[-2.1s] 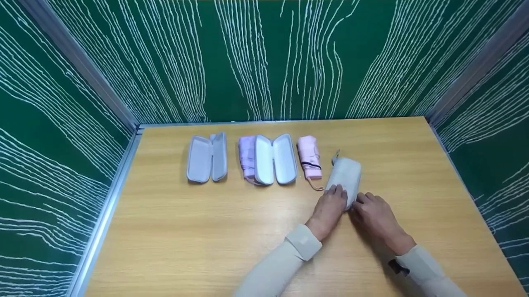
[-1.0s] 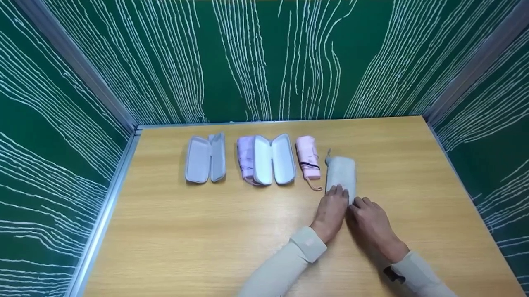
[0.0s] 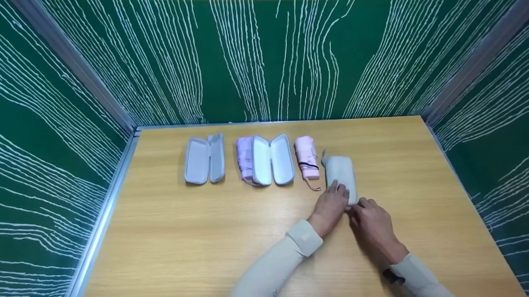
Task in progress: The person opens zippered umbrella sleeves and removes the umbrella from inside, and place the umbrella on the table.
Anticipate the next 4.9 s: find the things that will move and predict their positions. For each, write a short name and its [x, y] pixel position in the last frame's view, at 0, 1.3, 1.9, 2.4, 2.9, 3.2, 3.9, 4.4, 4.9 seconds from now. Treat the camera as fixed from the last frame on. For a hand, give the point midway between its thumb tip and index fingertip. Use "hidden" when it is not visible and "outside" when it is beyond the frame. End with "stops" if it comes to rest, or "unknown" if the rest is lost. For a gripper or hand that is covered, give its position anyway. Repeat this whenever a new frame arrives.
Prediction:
left hand: [352, 193] [357, 196] [361, 195] [364, 197] [361, 196] stops
right hand: [362, 209] [366, 211] [367, 211] [369, 211] [376, 214] [385, 215] [382, 216] [380, 216] [375, 215]

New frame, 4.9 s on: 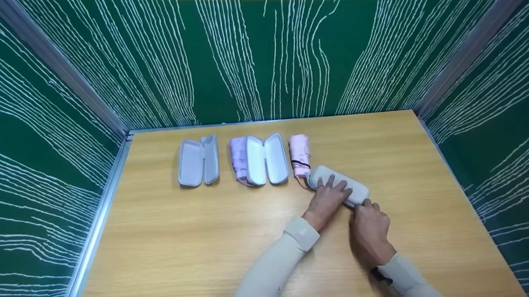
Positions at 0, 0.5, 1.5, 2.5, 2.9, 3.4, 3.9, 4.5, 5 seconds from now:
left hand: [354, 190] [356, 190] [344, 188] stops
right hand: [370, 210] [369, 204] [369, 207] [356, 203] [348, 202] [341, 202] [342, 203] [361, 192] [360, 190]

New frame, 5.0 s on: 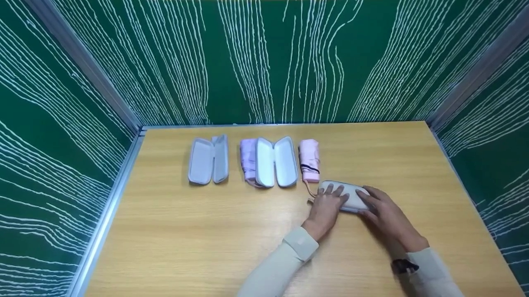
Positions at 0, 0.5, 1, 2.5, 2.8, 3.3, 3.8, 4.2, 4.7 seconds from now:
right hand: [369, 199] [369, 201] [369, 202] [368, 207] [367, 208] [365, 210] [364, 210] stops

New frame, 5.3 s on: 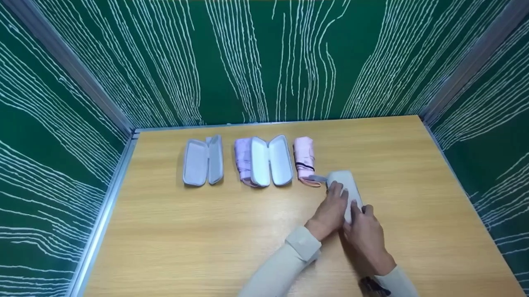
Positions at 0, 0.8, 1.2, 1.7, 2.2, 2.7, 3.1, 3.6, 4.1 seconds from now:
left hand: [355, 198] [363, 205] [359, 202] [356, 200] [353, 197] [344, 195] [340, 192] [337, 190] [332, 189]
right hand: [360, 207] [371, 213] [368, 212] [365, 209] [367, 204] [369, 206] stops

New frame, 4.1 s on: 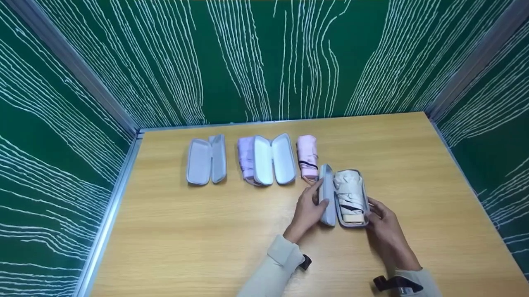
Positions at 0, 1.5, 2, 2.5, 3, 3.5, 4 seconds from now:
gray zippered umbrella case: [343, 197] [350, 185] [349, 180] stops
cream folded umbrella: [350, 196] [359, 183] [359, 178] [358, 178] [358, 179] [358, 178] [364, 171]
left hand: [335, 188] [339, 181] [339, 177] stops
right hand: [378, 203] [388, 188] [385, 182] [372, 180] [371, 181] [372, 180] [378, 172]

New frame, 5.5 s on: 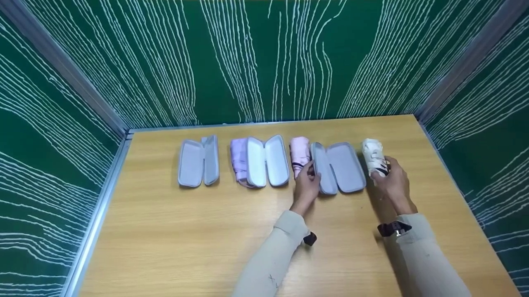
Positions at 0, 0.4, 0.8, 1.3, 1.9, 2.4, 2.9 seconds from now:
gray zippered umbrella case: [337, 168] [338, 166] [338, 165] [340, 164] [343, 162] stops

